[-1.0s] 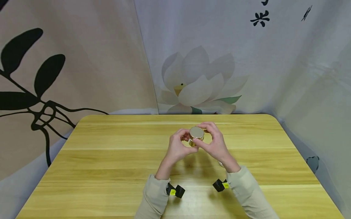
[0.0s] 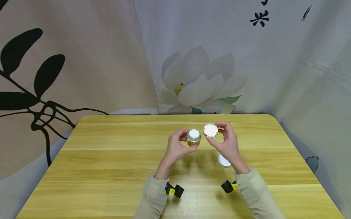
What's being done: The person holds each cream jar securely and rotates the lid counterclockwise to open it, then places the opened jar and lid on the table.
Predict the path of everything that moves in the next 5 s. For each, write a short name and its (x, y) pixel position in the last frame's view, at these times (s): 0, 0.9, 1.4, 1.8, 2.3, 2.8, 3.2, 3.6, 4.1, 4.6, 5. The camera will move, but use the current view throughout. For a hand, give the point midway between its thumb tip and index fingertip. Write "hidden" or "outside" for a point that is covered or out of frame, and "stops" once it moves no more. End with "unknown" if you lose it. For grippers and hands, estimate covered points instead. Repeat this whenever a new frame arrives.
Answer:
gold cream jar: (194, 138) (194, 138) (194, 138) (195, 138) (194, 138) (194, 138) (194, 138) (194, 138) (193, 142) (195, 151) (197, 158)
gold jar lid with white lining: (211, 130) (217, 137) (218, 141) (216, 144) (212, 149) (210, 152) stops
left hand: (191, 140) (191, 140) (191, 140) (191, 140) (191, 140) (191, 140) (191, 140) (191, 140) (191, 145) (193, 153) (194, 159)
right hand: (208, 131) (214, 138) (213, 141) (210, 143) (206, 148) (205, 152) stops

